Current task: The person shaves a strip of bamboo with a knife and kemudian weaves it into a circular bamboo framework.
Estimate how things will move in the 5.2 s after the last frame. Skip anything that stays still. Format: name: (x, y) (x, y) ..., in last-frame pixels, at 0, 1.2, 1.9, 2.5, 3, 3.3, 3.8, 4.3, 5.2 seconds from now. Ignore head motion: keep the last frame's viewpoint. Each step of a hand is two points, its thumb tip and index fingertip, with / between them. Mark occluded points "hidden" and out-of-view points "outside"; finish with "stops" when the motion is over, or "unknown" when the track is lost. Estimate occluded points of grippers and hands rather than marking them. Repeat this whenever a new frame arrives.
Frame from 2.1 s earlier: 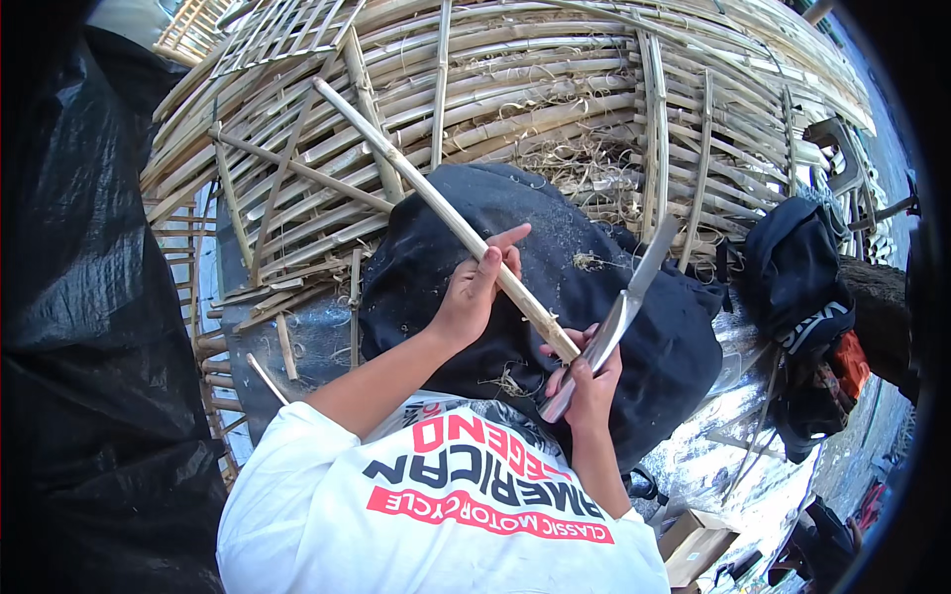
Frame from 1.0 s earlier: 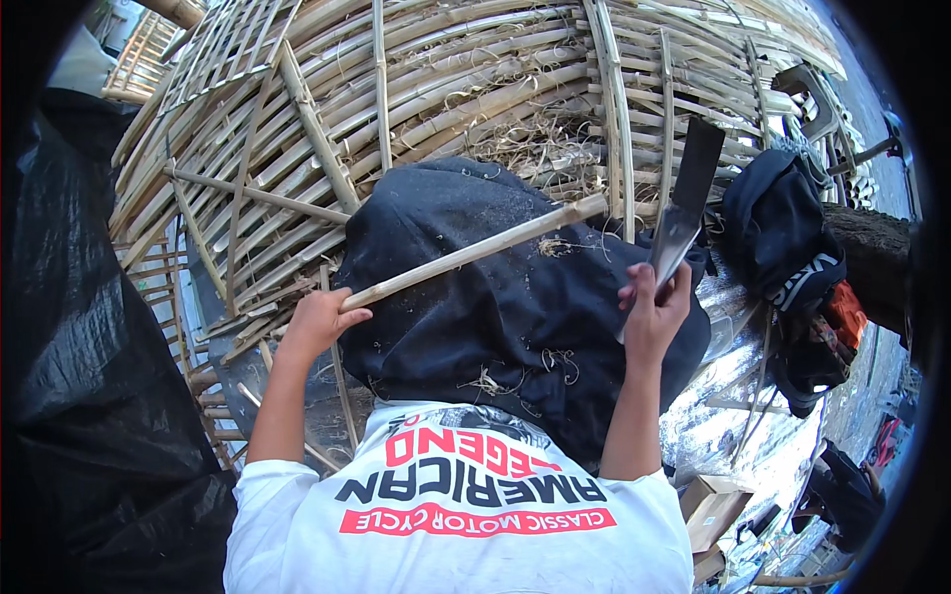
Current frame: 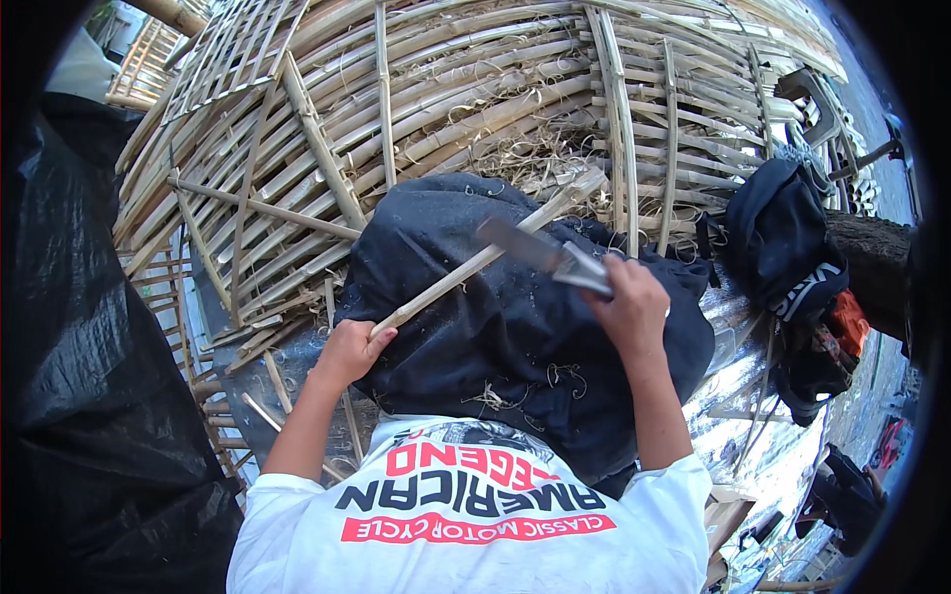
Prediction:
bamboo strip: (470, 267) (474, 277) (478, 270) (479, 271) (473, 282) (471, 280) (475, 284) (472, 283) (438, 369)
large knife with metal handle: (568, 263) (574, 269) (616, 266) (600, 261) (595, 267) (567, 274) (586, 266) (525, 288) (602, 319)
left hand: (398, 330)/(373, 345) (395, 340)/(387, 336) (397, 334)/(384, 336) (403, 333)/(387, 337) (402, 345)/(385, 345) (407, 346)/(386, 344) (405, 342)/(386, 341) (403, 341)/(383, 339) (351, 415)/(337, 418)
right hand: (586, 283)/(610, 262) (576, 298)/(609, 300) (607, 294)/(632, 294) (599, 289)/(633, 288) (590, 294)/(597, 298) (576, 293)/(570, 314) (602, 281)/(564, 314) (552, 294)/(526, 327) (564, 349)/(567, 346)

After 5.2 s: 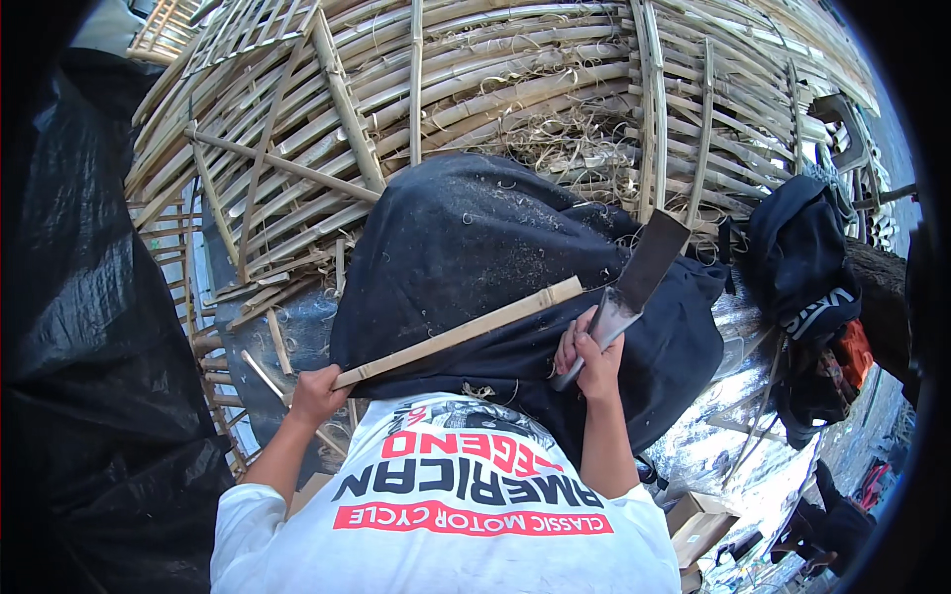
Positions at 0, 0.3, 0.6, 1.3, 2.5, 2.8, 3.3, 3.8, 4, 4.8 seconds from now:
bamboo strip: (443, 342) (406, 221) (501, 207) (484, 253) (489, 227) (495, 218) (491, 219) (487, 214) (492, 200) (485, 162)
large knife with metal handle: (618, 307) (630, 303) (614, 294) (592, 258) (545, 278) (536, 267) (535, 268) (526, 260) (536, 258) (486, 223)
left hand: (349, 381)/(335, 382) (317, 321)/(305, 328) (416, 274)/(407, 276) (416, 280)/(385, 276) (428, 271)/(393, 283) (438, 250)/(403, 267) (434, 251)/(405, 266) (424, 259)/(408, 263) (425, 253)/(405, 258) (436, 234)/(427, 251)
right hand: (577, 333)/(579, 331) (586, 328)/(587, 325) (579, 325)/(588, 307) (578, 288)/(580, 297) (541, 317)/(552, 312) (536, 296)/(545, 297) (520, 299)/(527, 300) (516, 293)/(525, 292) (529, 291)/(531, 284) (492, 253)/(515, 231)

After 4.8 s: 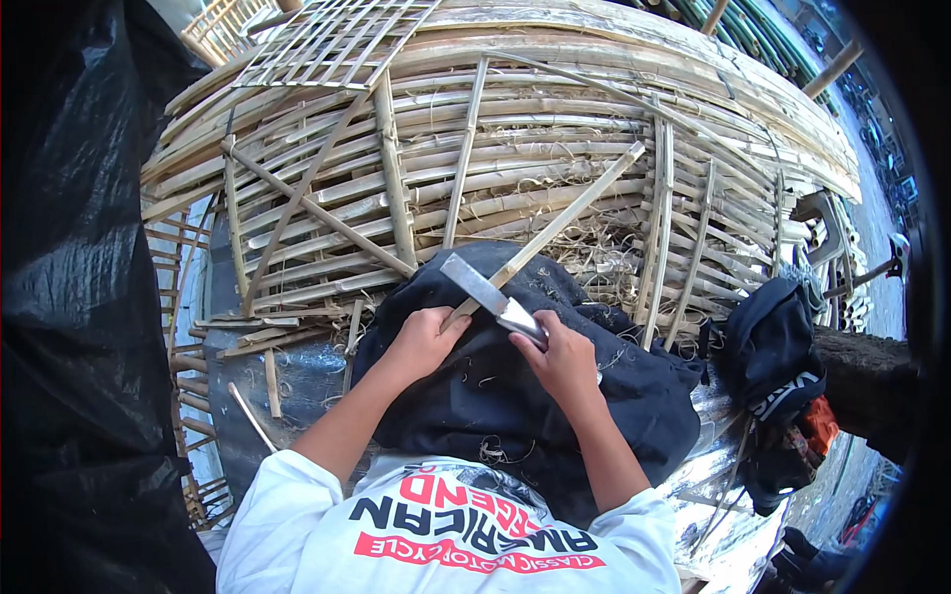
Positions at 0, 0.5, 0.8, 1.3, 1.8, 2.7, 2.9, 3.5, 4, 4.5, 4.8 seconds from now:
bamboo strip: (520, 260) (526, 265) (525, 271) (526, 274) (533, 266) (532, 269) (535, 279) (535, 273) (534, 272) (519, 286) (516, 289)
large knife with metal handle: (513, 313) (524, 316) (523, 327) (519, 334) (522, 329) (537, 316) (545, 324) (550, 324) (540, 319) (525, 325) (519, 331)
right hand: (516, 340)/(536, 323) (527, 333)/(551, 327) (524, 346)/(552, 337) (522, 347)/(550, 346) (518, 341)/(549, 343) (516, 339)/(551, 343) (524, 344)/(557, 346) (530, 344)/(563, 343) (518, 344)/(557, 343) (519, 346)/(557, 341) (523, 336)/(559, 333)

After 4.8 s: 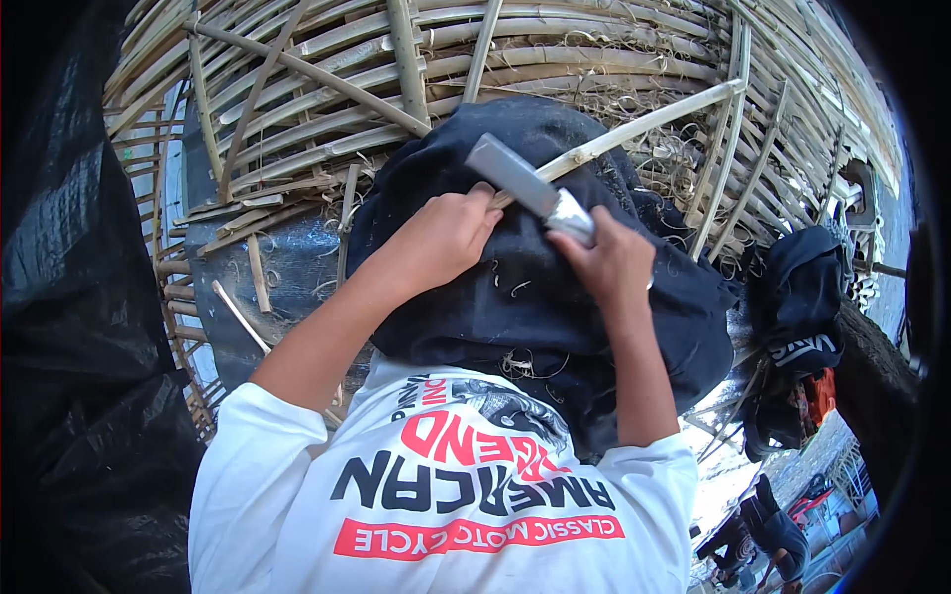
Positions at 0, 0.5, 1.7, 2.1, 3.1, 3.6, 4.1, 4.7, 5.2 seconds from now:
bamboo strip: (571, 160) (569, 157) (583, 145) (567, 148) (577, 140) (590, 139) (598, 147) stops
large knife with metal handle: (562, 211) (605, 185) (611, 189) (593, 193) (556, 204) (657, 175) (684, 215) (572, 230) (627, 221)
left hand: (503, 209)/(487, 210) (509, 206)/(491, 207) (502, 205)/(479, 208) (499, 207)/(478, 210) stops
right hand: (567, 218)/(609, 221) (577, 212)/(621, 220) (604, 205)/(631, 220) (568, 218)/(605, 224) (560, 213)/(600, 220) (638, 183)/(640, 200) (654, 214)/(634, 221) (576, 246)/(559, 264) (616, 235)/(594, 253)

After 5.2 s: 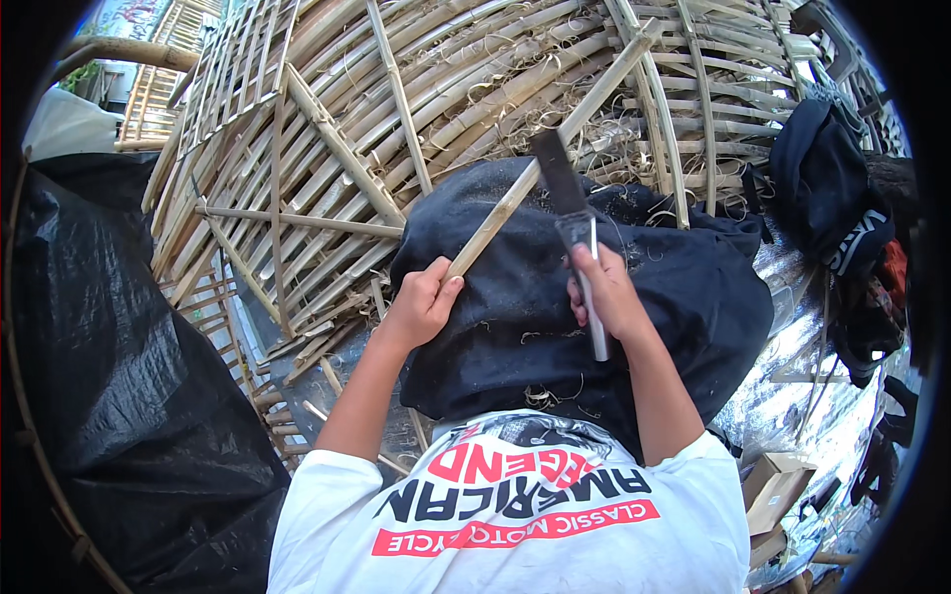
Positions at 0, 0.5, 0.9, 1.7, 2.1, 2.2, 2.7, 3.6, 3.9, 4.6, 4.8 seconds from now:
bamboo strip: (528, 178) (524, 178) (520, 184) (528, 157) (527, 157) (526, 154) (511, 154) (503, 161) (506, 164) (507, 161) (507, 210)
large knife with metal handle: (576, 232) (543, 236) (539, 244) (548, 226) (555, 217) (558, 214) (539, 230) (518, 228) (518, 232) (600, 175) (617, 158)
left hand: (457, 277)/(448, 286) (457, 276)/(449, 284) (459, 275)/(447, 282) (458, 271)/(450, 279) (458, 267)/(451, 276) (457, 266)/(451, 275) (450, 267)/(441, 281) (452, 269)/(440, 280) (454, 271)/(442, 282) (440, 293)/(429, 306) (429, 316)/(416, 331)
right hand: (568, 251)/(564, 274) (543, 267)/(563, 234) (550, 265)/(567, 230) (553, 244)/(583, 222) (557, 235)/(590, 213) (559, 233)/(595, 212) (538, 252)/(573, 235) (526, 243)/(563, 228) (527, 247)/(563, 230) (600, 196)/(606, 194) (614, 187)/(611, 192)

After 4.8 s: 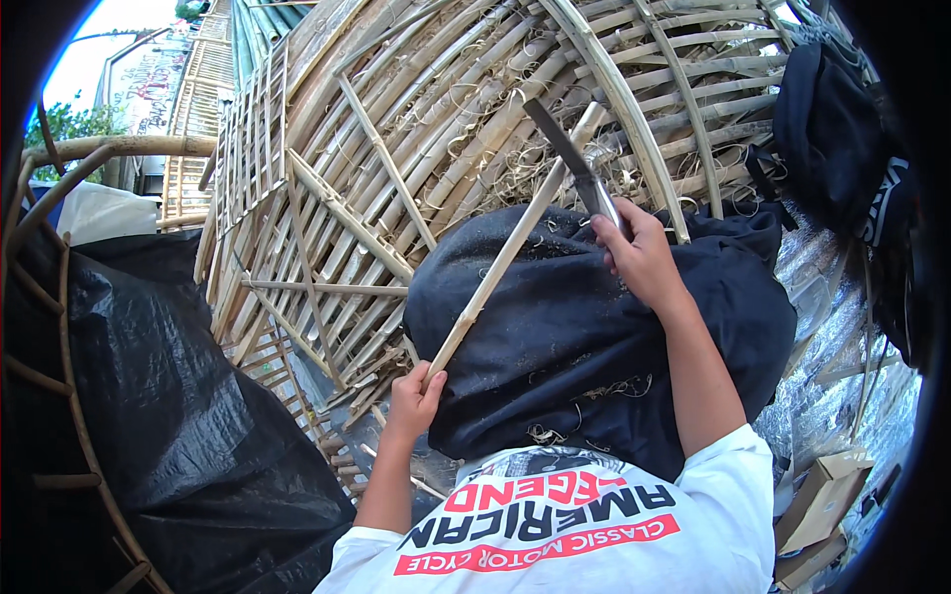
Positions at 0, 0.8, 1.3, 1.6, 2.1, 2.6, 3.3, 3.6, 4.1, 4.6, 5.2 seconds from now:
bamboo strip: (505, 258) (494, 249) (487, 232) (497, 235) (506, 240) (508, 241) (512, 257) (510, 247) (504, 242) (509, 240) (515, 256)
large knife with metal handle: (591, 189) (602, 206) (559, 267) (585, 214) (557, 265) (563, 267) (605, 232) (582, 253) (594, 232) (595, 229) (560, 277)
left hand: (442, 369)/(434, 382) (444, 356)/(437, 373) (442, 353)/(436, 373) (444, 353)/(434, 372) (446, 350)/(434, 366) (445, 349)/(433, 364) (450, 346)/(439, 361) (449, 346)/(436, 363) (446, 343)/(433, 363) (450, 344)/(438, 362) (453, 342)/(439, 358)
right hand: (591, 223)/(594, 225) (600, 230)/(600, 235) (576, 284)/(575, 248) (592, 247)/(597, 204) (589, 270)/(594, 255) (577, 284)/(588, 262) (612, 245)/(619, 260) (597, 264)/(606, 279) (595, 245)/(597, 242) (595, 253)/(600, 255) (574, 285)/(583, 275)

